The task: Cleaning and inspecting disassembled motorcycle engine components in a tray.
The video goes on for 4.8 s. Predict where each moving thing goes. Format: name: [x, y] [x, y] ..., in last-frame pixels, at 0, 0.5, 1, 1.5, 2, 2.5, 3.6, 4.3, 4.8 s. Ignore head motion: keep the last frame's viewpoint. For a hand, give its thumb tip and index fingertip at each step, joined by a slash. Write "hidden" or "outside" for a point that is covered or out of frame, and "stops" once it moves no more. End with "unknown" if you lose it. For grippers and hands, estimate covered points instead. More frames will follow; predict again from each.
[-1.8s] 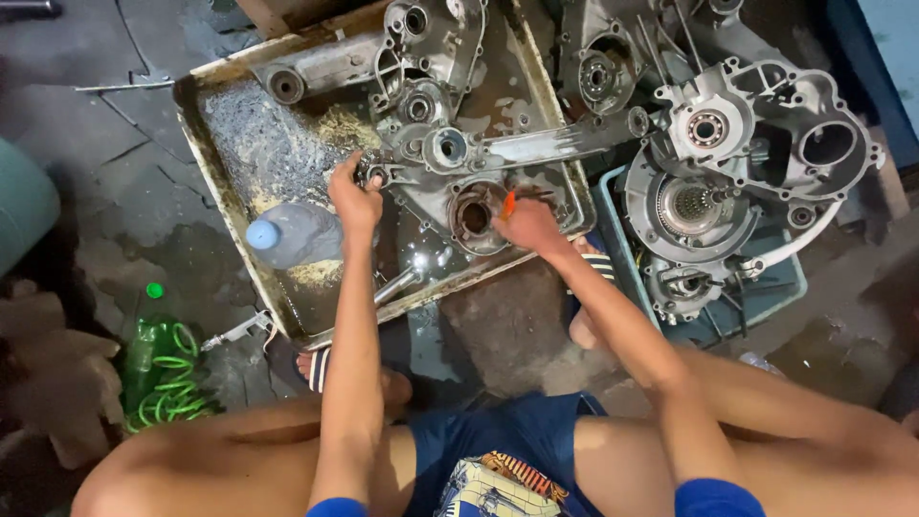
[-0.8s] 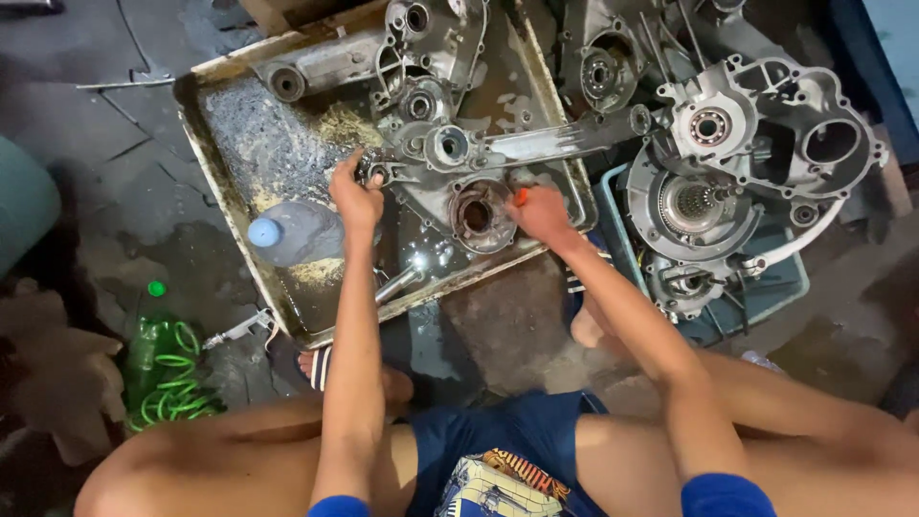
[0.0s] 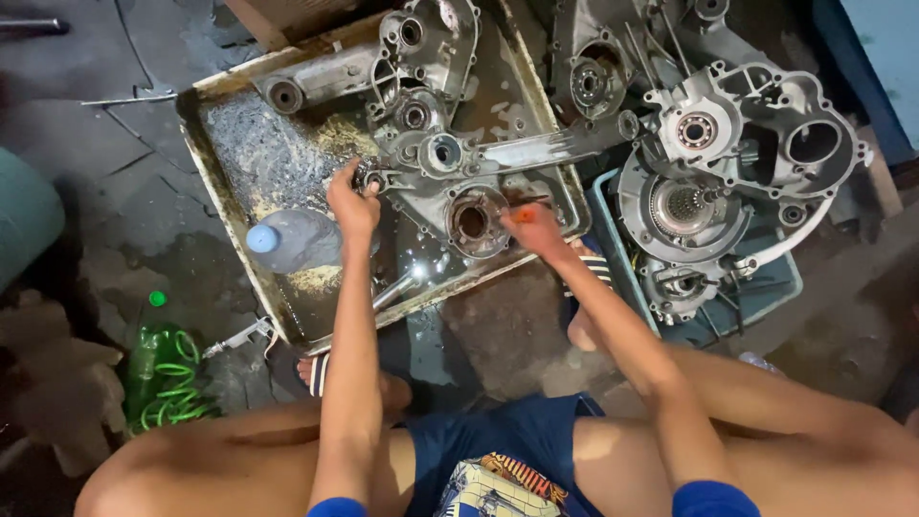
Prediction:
orange-handled cleaning brush: [520, 215] [501, 227] [507, 221] [514, 213] [506, 206] [508, 215] [508, 201] [499, 222] [502, 227]
right hand: [500, 219]/[516, 230] [496, 233]/[513, 236] [495, 230]/[512, 235] [493, 225]/[514, 229] [496, 216]/[514, 221] [500, 222]/[514, 228] [490, 196]/[512, 216] [478, 208]/[497, 215] [489, 211]/[506, 219]

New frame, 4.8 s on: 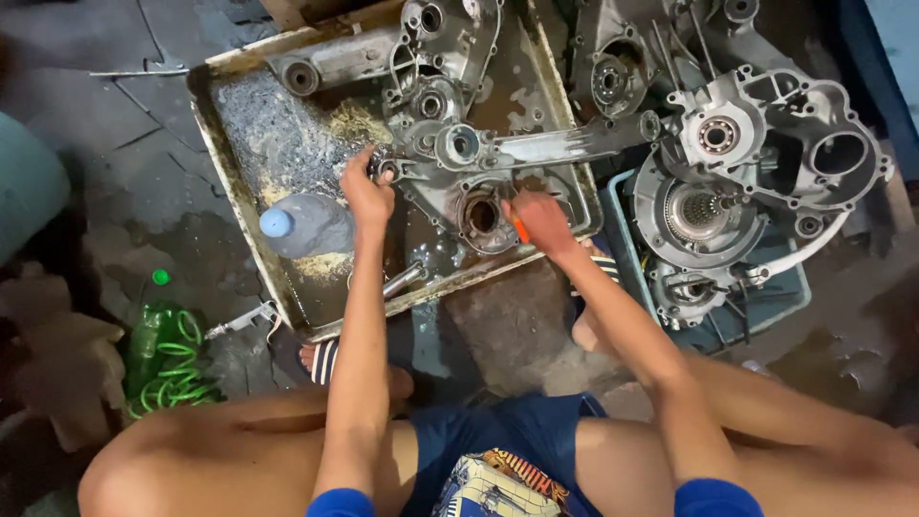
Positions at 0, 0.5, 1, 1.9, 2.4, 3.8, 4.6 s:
right hand: [502, 204]/[519, 212] [495, 203]/[509, 212] [490, 201]/[506, 213] [492, 205]/[506, 216] [506, 209]/[515, 225] [502, 206]/[515, 221] [509, 217]/[527, 229]

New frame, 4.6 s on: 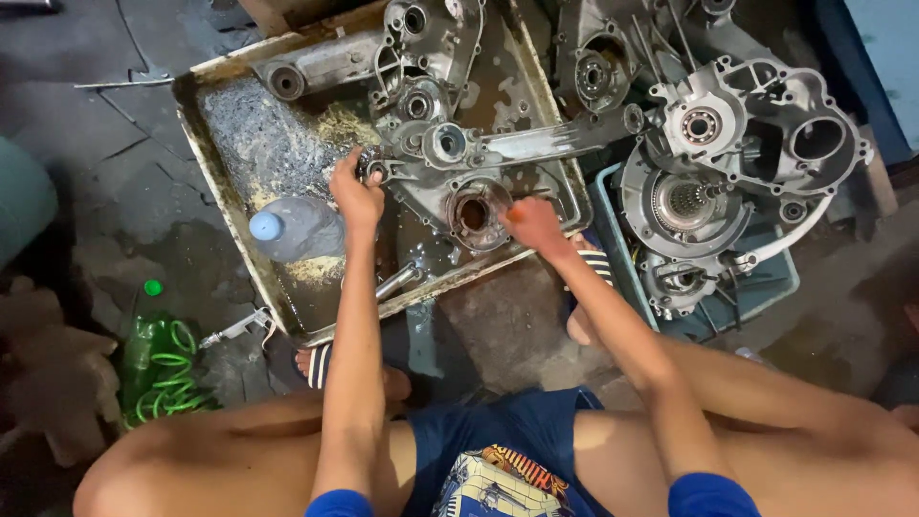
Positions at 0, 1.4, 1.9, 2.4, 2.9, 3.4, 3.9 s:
orange-handled cleaning brush: [510, 215] [516, 206] [506, 226] [503, 224] [494, 222] [487, 211] [482, 205]
right hand: [497, 217]/[515, 228] [493, 216]/[516, 223] [487, 234]/[503, 240] [482, 238]/[501, 242] [467, 227]/[478, 249] [461, 218]/[467, 233] [461, 210]/[478, 220]

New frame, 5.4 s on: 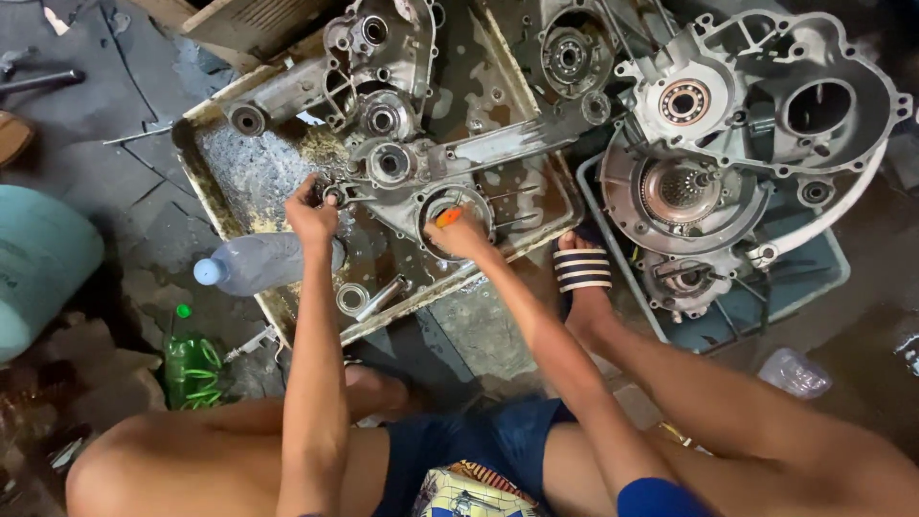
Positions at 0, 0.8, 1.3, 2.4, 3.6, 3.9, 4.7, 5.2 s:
orange-handled cleaning brush: [445, 220] [450, 221] [482, 223] [476, 252] [400, 218] [386, 182] [394, 157] [398, 149]
right hand: [423, 238]/[442, 251] [424, 227]/[443, 244] [458, 236]/[482, 249] [455, 253]/[479, 268] [369, 197]/[389, 220] [359, 182]/[383, 208] [370, 161]/[391, 179] [370, 155]/[394, 172]

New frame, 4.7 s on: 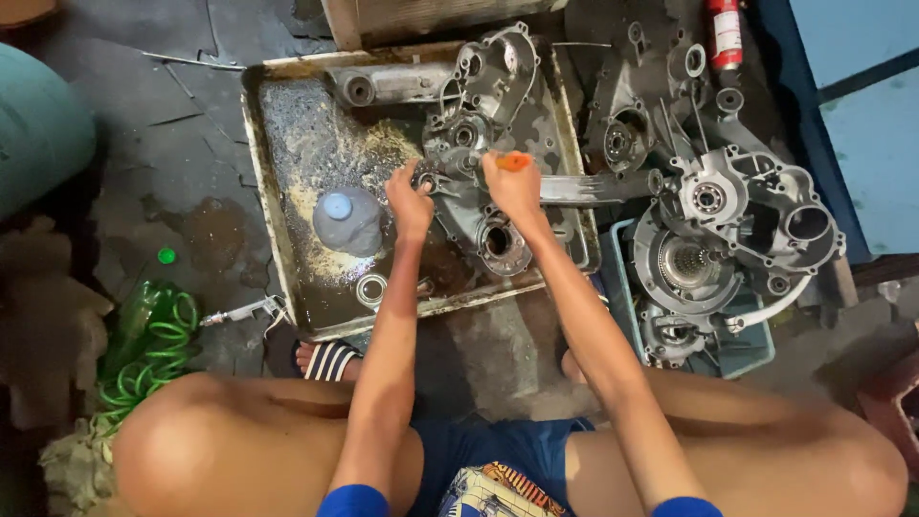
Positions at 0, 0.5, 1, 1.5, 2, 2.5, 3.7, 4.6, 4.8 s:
orange-handled cleaning brush: [507, 162] [510, 157] [509, 156] [572, 164] [560, 174] [562, 167] [559, 155] [541, 182] [527, 215]
right hand: [487, 158]/[493, 180] [486, 154]/[494, 175] [484, 159]/[494, 175] [552, 156]/[540, 171] [538, 169]/[540, 181] [538, 167]/[540, 180] [536, 143]/[535, 169] [517, 178]/[524, 191] [497, 189]/[508, 201]

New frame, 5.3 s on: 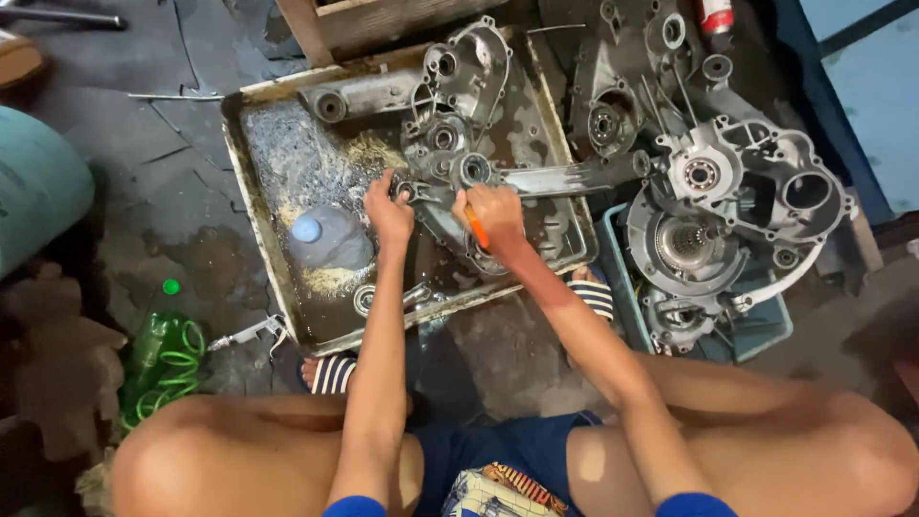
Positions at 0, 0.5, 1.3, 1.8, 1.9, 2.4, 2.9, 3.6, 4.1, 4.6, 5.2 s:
orange-handled cleaning brush: [474, 221] [533, 198] [458, 303] [460, 255] [455, 227] [420, 214] [415, 223] [436, 227] [454, 222] [448, 221] [463, 199]
left hand: [406, 194]/[393, 173] [407, 195]/[393, 174] [407, 192]/[393, 171] [389, 194]/[379, 171] [393, 198]/[383, 173] [398, 207]/[384, 186] [411, 224]/[405, 210] [396, 204]/[393, 182] stops
right hand: [461, 193]/[473, 209] [519, 183]/[517, 206] [456, 295]/[465, 304] [442, 230]/[447, 253] [441, 200]/[435, 216] [400, 191]/[413, 209] [397, 200]/[408, 213] [412, 202]/[417, 221] [436, 204]/[438, 218] [440, 197]/[438, 220] [444, 187]/[452, 208]

